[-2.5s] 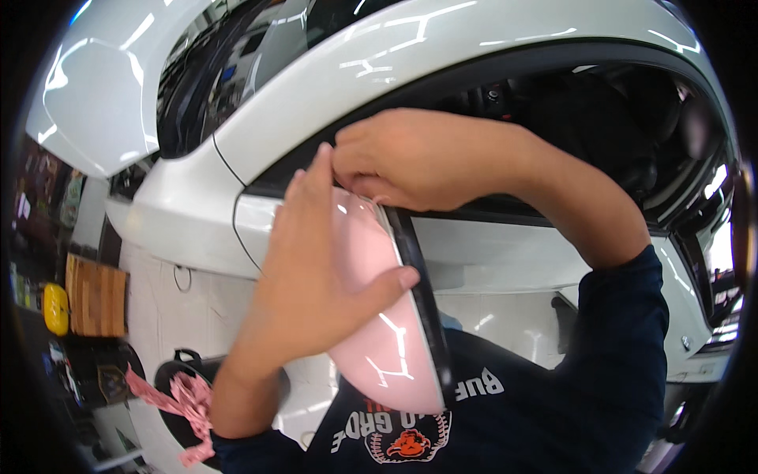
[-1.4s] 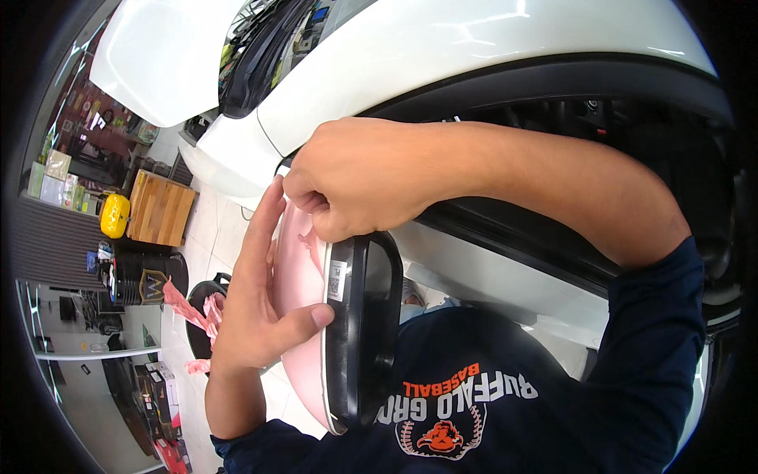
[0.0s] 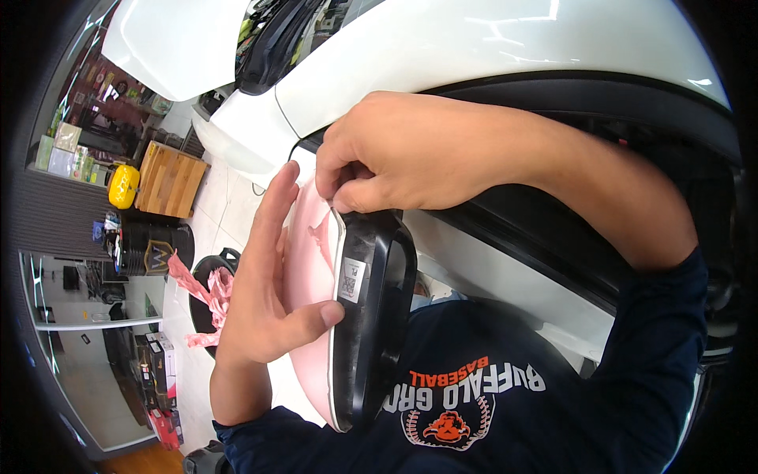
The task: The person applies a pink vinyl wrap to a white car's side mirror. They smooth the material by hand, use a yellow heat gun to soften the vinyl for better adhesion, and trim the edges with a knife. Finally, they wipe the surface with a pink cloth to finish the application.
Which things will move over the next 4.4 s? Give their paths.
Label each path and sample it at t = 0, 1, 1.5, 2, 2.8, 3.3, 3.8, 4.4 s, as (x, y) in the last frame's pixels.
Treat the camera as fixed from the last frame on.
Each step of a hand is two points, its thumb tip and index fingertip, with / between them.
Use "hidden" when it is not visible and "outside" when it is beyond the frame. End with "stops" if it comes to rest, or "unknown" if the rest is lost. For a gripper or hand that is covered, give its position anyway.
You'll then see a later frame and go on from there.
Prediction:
left hand: (338, 309)/(285, 169) (345, 313)/(289, 171) (346, 310)/(291, 168) (341, 314)/(287, 172) (344, 314)/(283, 174) (336, 313)/(277, 176) (364, 293)/(324, 215) (343, 227)/(320, 253)
right hand: (347, 194)/(347, 188) (352, 197)/(354, 187) (355, 200)/(358, 188) (330, 188)/(340, 178) (346, 206)/(342, 197) (327, 196)/(330, 187) (346, 159)/(339, 160) (377, 243)/(361, 217)

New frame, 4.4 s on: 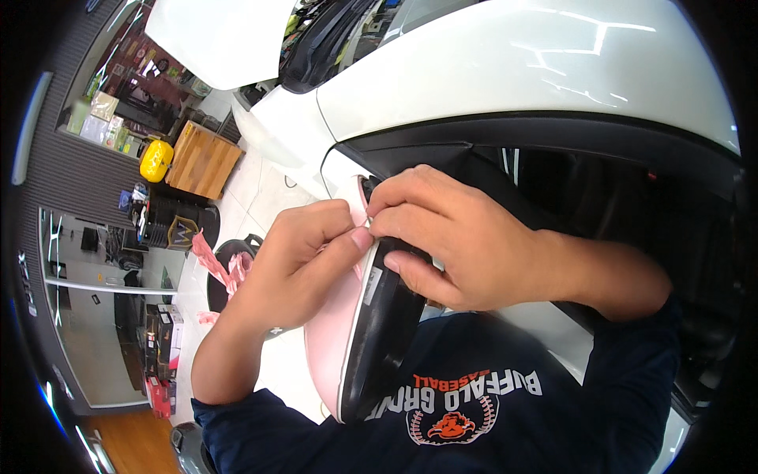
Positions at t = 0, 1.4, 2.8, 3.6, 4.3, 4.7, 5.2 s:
left hand: (367, 234)/(343, 255) (404, 211)/(423, 214) (423, 231)/(435, 228) (421, 237)/(441, 251) (378, 282)/(475, 246) (383, 289)/(481, 245) (369, 279)/(467, 233)
right hand: (396, 253)/(384, 228) (418, 283)/(420, 267) (405, 294)/(413, 292) (412, 288)/(428, 282) (398, 288)/(405, 280) (403, 287)/(418, 277) (392, 286)/(398, 270)

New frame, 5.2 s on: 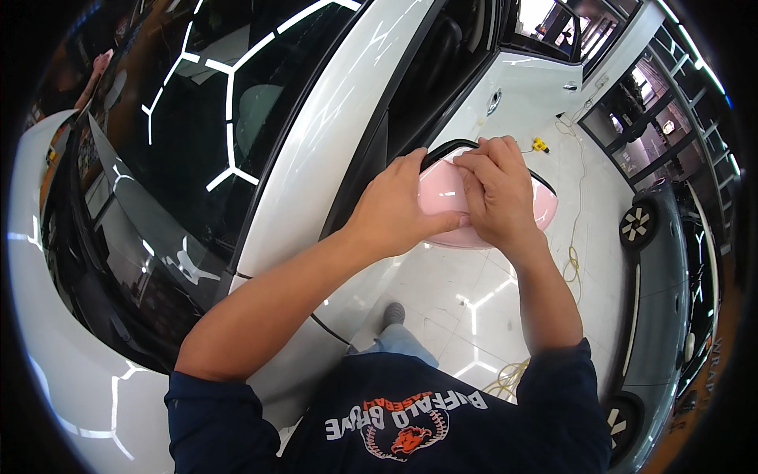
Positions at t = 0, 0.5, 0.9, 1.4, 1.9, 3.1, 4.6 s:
left hand: (455, 220)/(415, 151) (424, 163)/(434, 145) (435, 157)/(440, 150) (459, 162)/(460, 151) (438, 162)/(444, 149) (407, 169)/(416, 144) (506, 203)/(501, 204)
right hand: (467, 173)/(459, 162) (462, 160)/(456, 140) (511, 167)/(503, 154) (498, 166)/(496, 148) (501, 288)/(501, 281) (463, 222)/(480, 183) (546, 322)/(548, 321)

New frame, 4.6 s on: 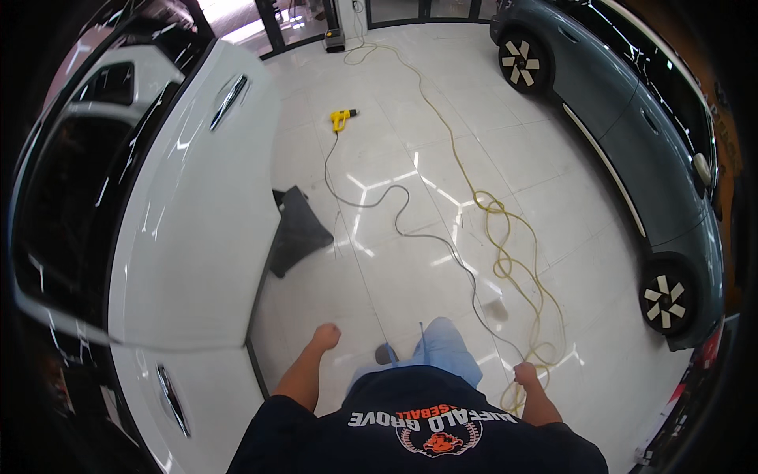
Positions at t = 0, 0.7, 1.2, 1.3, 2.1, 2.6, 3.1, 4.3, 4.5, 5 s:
white rear car door: (184, 201) (184, 201) (190, 180) (181, 185) (197, 198) (243, 199) (244, 186) (168, 192) stops
left hand: (339, 333)/(338, 335) (328, 225)/(326, 231) (263, 73)/(240, 68) (256, 73)/(234, 68) (262, 82)/(241, 67) (316, 74)/(294, 60) (313, 74)/(296, 65) (384, 163)/(387, 171) (367, 135)/(371, 144) (373, 133)/(384, 143)
right hand: (510, 378)/(513, 374) (465, 151)/(469, 154) (383, 123)/(382, 124) (371, 117)/(372, 118) (347, 107)/(348, 107) (290, 121)/(292, 124) (316, 112)/(316, 113) (328, 85)/(328, 88) (347, 99)/(349, 104) (368, 96)/(365, 101)

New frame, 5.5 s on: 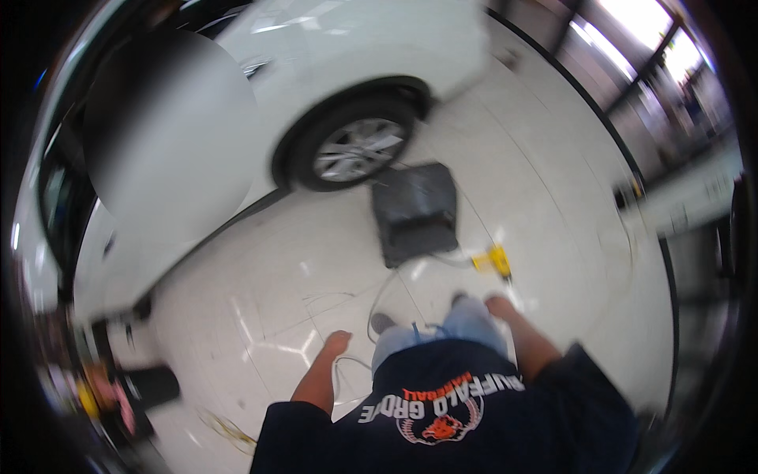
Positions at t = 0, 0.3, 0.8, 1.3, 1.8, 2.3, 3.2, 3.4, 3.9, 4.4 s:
yellow heat gun: (494, 261) (494, 261) (494, 261) (503, 270) (466, 304) (351, 269) (179, 335) (161, 339) (155, 328) (157, 319)
left hand: (348, 337)/(347, 336) (330, 345)/(330, 345) (385, 413)/(383, 416) (418, 205)/(420, 222) (431, 314)/(423, 318) (321, 402)/(327, 404) (252, 420)/(255, 417) (243, 420)/(250, 421) (190, 411)/(194, 411) (162, 386)/(167, 389)
right hand: (481, 304)/(484, 308) (485, 307)/(487, 314) (480, 280)/(482, 273) (488, 275)/(490, 277) (474, 313)/(473, 305) (358, 285)/(362, 275) (189, 341)/(192, 329) (170, 343)/(171, 331) (160, 336)/(164, 331) (160, 330)/(164, 324)

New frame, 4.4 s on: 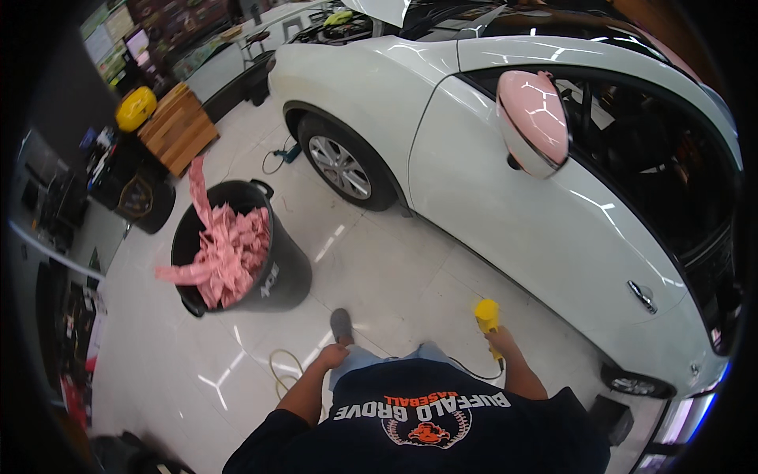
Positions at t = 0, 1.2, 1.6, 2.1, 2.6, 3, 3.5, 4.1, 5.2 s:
yellow heat gun: (488, 319) (412, 361) (370, 378) (395, 379) (564, 405) (604, 2) outside outside outside
left hand: (349, 350)/(344, 352) (361, 224)/(363, 220) (366, 238)/(373, 237) (387, 208)/(394, 208) (450, 117)/(468, 121) (484, 47)/(499, 53) (540, 77)/(554, 90) (538, 47)/(543, 59) (534, 24)/(535, 42)
right hand: (484, 338)/(490, 336) (397, 362)/(401, 370) (358, 371)/(353, 380) (385, 376)/(384, 380) (449, 456)/(491, 452) outside/(561, 25) outside outside outside

